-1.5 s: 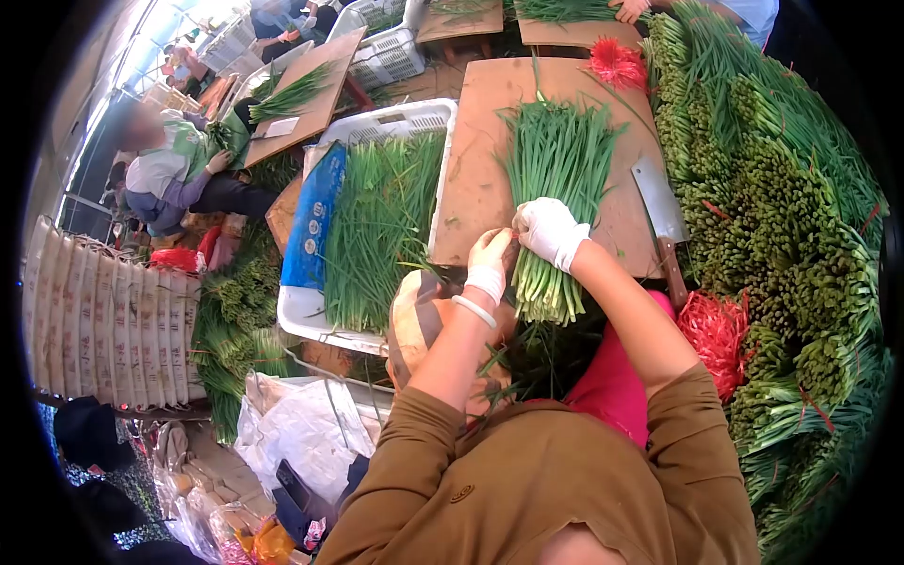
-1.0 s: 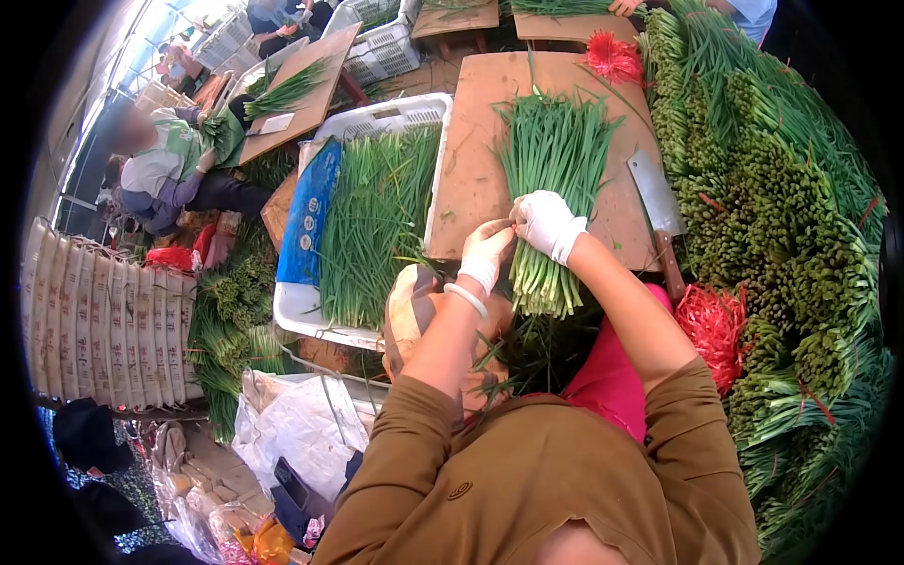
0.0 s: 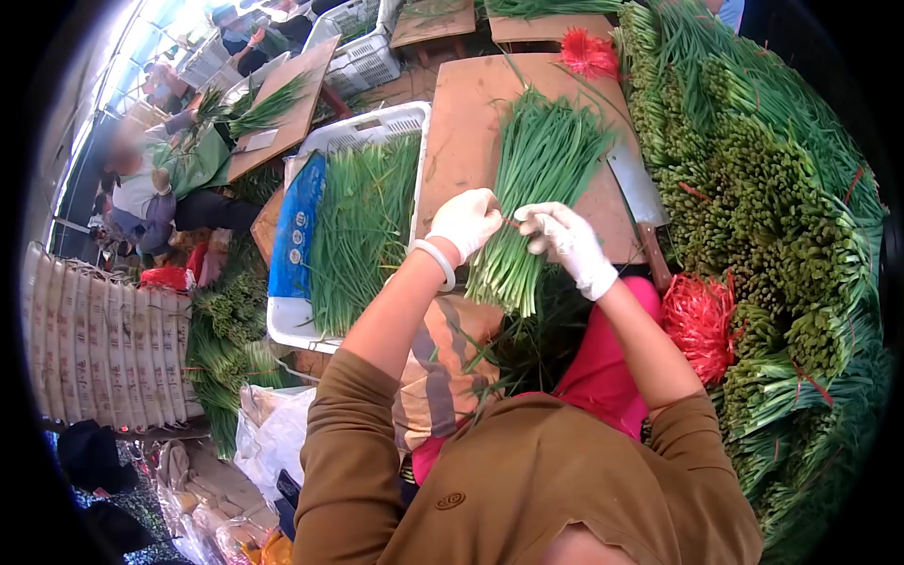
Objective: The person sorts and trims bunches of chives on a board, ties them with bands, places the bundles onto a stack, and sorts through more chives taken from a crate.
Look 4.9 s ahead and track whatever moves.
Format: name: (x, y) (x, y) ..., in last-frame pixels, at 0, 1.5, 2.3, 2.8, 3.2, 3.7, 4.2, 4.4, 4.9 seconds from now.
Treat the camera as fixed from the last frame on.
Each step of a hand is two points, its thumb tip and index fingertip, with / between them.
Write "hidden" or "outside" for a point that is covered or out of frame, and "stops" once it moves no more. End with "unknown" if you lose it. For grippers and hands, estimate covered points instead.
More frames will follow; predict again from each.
bundle of green chives: (534, 195) (568, 202) (581, 39) (565, 59) (539, 89) (534, 183) (532, 187) (529, 195) (525, 190)
red tie band: (511, 222) (563, 250) hidden hidden (516, 223) (538, 213) (536, 215) (534, 226) (531, 222)
left hand: (494, 213)/(492, 211) (562, 227)/(513, 198) (574, 187)/(499, 58) (534, 193)/(490, 130) (528, 198)/(487, 137) (481, 225)/(479, 223) (508, 260)/(495, 255) (522, 279)/(509, 274) (514, 295)/(498, 287)
right hand: (537, 218)/(526, 216) (591, 275)/(585, 276) (636, 130)/(604, 113) (590, 166)/(585, 146) (563, 164)/(557, 156) (596, 221)/(589, 220) (584, 211)/(578, 213) stops

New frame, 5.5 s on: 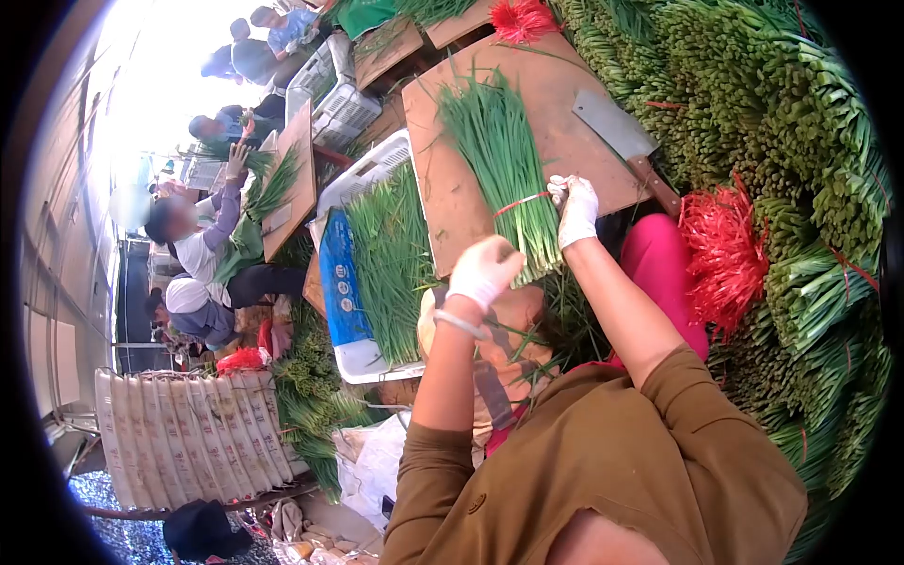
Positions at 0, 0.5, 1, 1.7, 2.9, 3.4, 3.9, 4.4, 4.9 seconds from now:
bundle of green chives: (506, 172) (500, 167) (503, 168) (500, 176) (505, 147) (505, 156) (499, 156) (505, 154) (511, 162)
red tie band: (523, 201) (517, 200) (517, 201) (518, 209) hidden hidden (475, 202) (494, 203) (513, 204)
left hand: (521, 254)/(508, 253) (546, 220)/(484, 189) (534, 216)/(481, 202) (511, 236)/(496, 227) (520, 235)/(469, 193) (509, 230)/(468, 194) (484, 243)/(454, 195) (497, 215)/(471, 189) (507, 214)/(478, 180)
right hand: (570, 174)/(565, 174) (542, 180)/(539, 190) (539, 192)/(542, 195) (535, 198)/(537, 201) (472, 175)/(475, 192) (511, 210)/(511, 219) (481, 172)/(475, 182) (487, 191)/(488, 206) (551, 220)/(541, 194)

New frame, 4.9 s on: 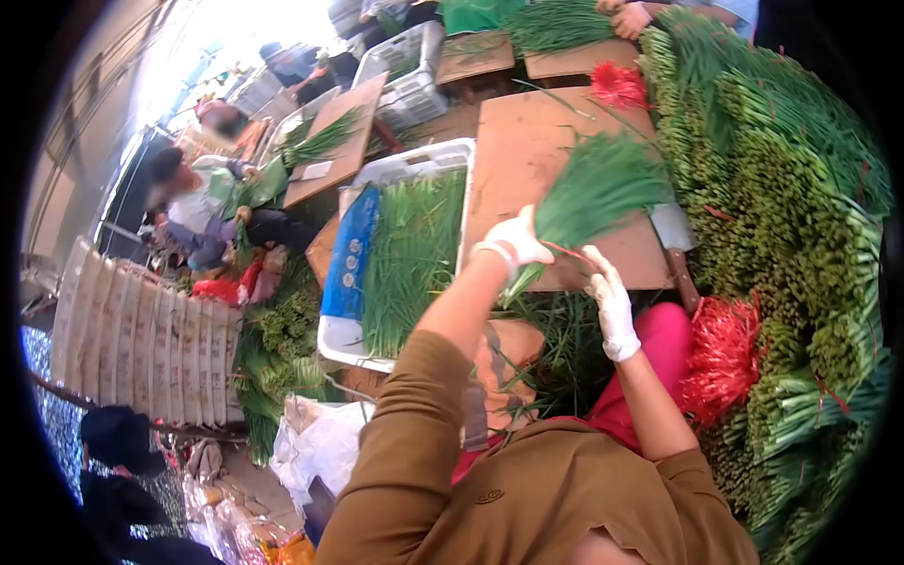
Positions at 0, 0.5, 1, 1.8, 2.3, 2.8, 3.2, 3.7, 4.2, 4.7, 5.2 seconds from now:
bundle of green chives: (572, 212) (541, 284) (526, 305) (477, 306) (450, 297) (448, 298) (467, 295) (461, 280) (498, 247) (491, 229) (494, 233)
red tie band: (562, 250) (551, 318) (545, 348) (506, 340) (474, 313) (482, 319) (479, 305) (475, 287) hidden hidden hidden
cleaver with wooden handle: (674, 234) (674, 234) (674, 234) (674, 234) (674, 234) (674, 234) (674, 234) (674, 234) (665, 217) (677, 203) (624, 231)
left hand: (552, 256)/(535, 215) (532, 333)/(562, 329) (521, 369)/(533, 339) (477, 370)/(491, 338) (440, 347)/(472, 328) (458, 352)/(468, 328) (489, 369)/(485, 330) (453, 316)/(490, 298) (580, 256)/(571, 212) (595, 246)/(592, 195) (599, 245)/(589, 204)
right hand: (594, 277)/(592, 251) (622, 305)/(617, 286) (609, 274)/(606, 273) (559, 398)/(556, 376) (594, 411)/(602, 402) (523, 413)/(526, 400) (482, 353)/(478, 341) (646, 252)/(642, 251) (678, 270)/(687, 230) (667, 248)/(675, 232) (624, 284)/(637, 270)

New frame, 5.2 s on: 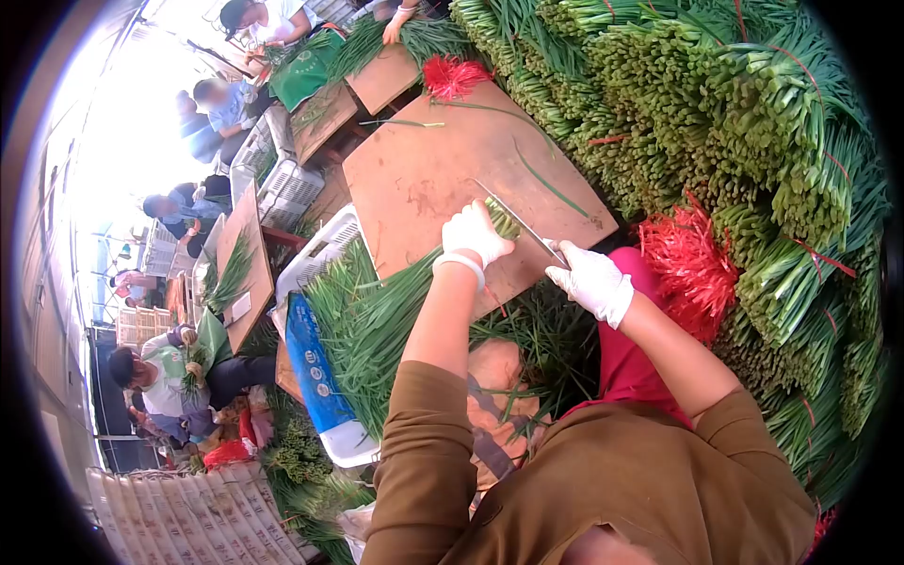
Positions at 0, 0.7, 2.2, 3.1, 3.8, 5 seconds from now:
bundle of green chives: (410, 290) (405, 302) hidden hidden (834, 418) hidden
red tie band: hidden hidden hidden (827, 463) (811, 429) (855, 409)
cleaver with wooden handle: (520, 222) (518, 196) stops
left hand: (508, 245)/(477, 210) (509, 266)/(491, 230) unknown
right hand: (550, 272)/(556, 249) (555, 205)/(557, 193) unknown

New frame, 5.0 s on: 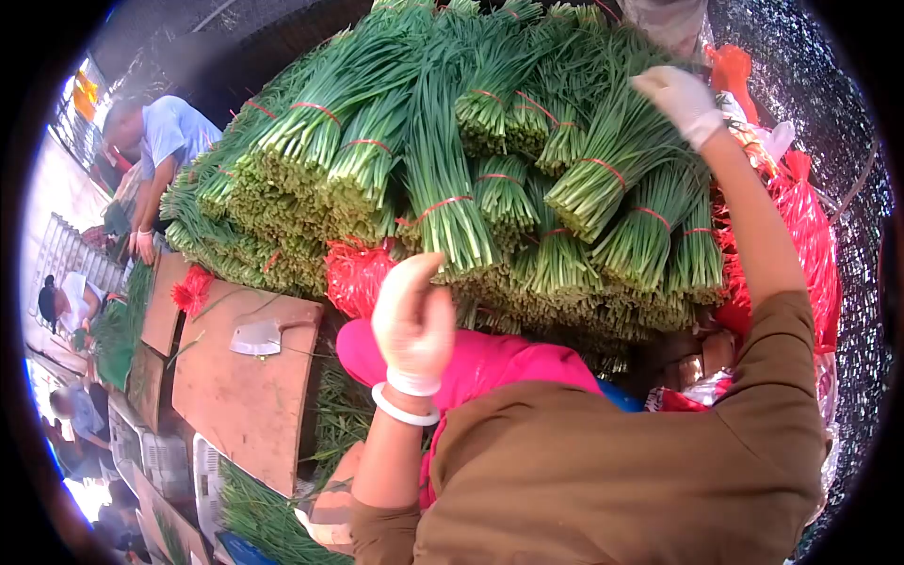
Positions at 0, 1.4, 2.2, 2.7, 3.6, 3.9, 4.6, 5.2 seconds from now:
bundle of green chives: (619, 148) (610, 170) hidden hidden hidden hidden hidden hidden
bundle of green chives: (441, 169) (444, 170) (666, 108) (593, 182) (536, 181) stops
bundle of green chives: (332, 92) (332, 92) (332, 92) (332, 92) (315, 79) (348, 112) (465, 113) (458, 121)
left hand: (441, 293)/(432, 252) (463, 207)/(425, 183) (625, 72)/outside (576, 240)/(559, 171) (262, 199)/(253, 197) (330, 136)/(289, 122) (395, 240)/(326, 213) (382, 233)/(347, 198)
right hand: (638, 94)/(641, 87) (443, 162)/(454, 181) (678, 16)/(624, 8) (572, 135)/(559, 123) (312, 112)/(292, 73) (325, 104)/(322, 100) (416, 131)/(416, 120) (353, 153)/(363, 142)

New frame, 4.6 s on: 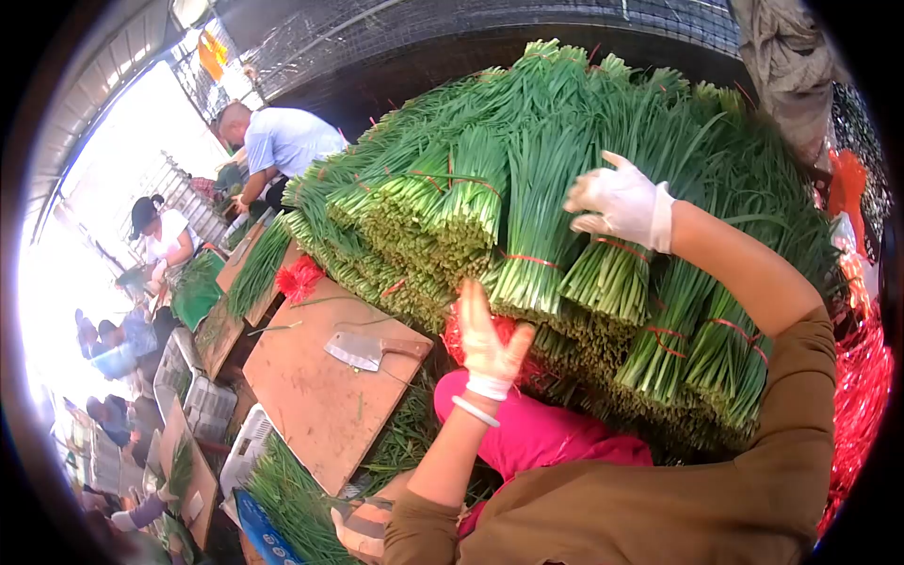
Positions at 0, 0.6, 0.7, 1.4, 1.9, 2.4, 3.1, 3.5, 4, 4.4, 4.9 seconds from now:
left hand: (535, 328)/(474, 283) (516, 306)/(492, 265) (517, 307)/(487, 265) (368, 440)/(338, 425) (328, 464)/(323, 459) (332, 464)/(332, 458) (351, 458)/(350, 450) (311, 486)/(300, 476) (313, 545)/(301, 546) (326, 469)/(296, 469) (300, 511)/(285, 508)
right hand: (578, 227)/(577, 210) (507, 222)/(517, 210) (466, 181)/(482, 173) (523, 446)/(529, 439) (609, 428)/(614, 425) (615, 430)/(620, 430) (470, 430)/(457, 419) (425, 429)/(404, 422) (342, 419)/(321, 406) (336, 421)/(314, 407) (336, 412)/(319, 409)

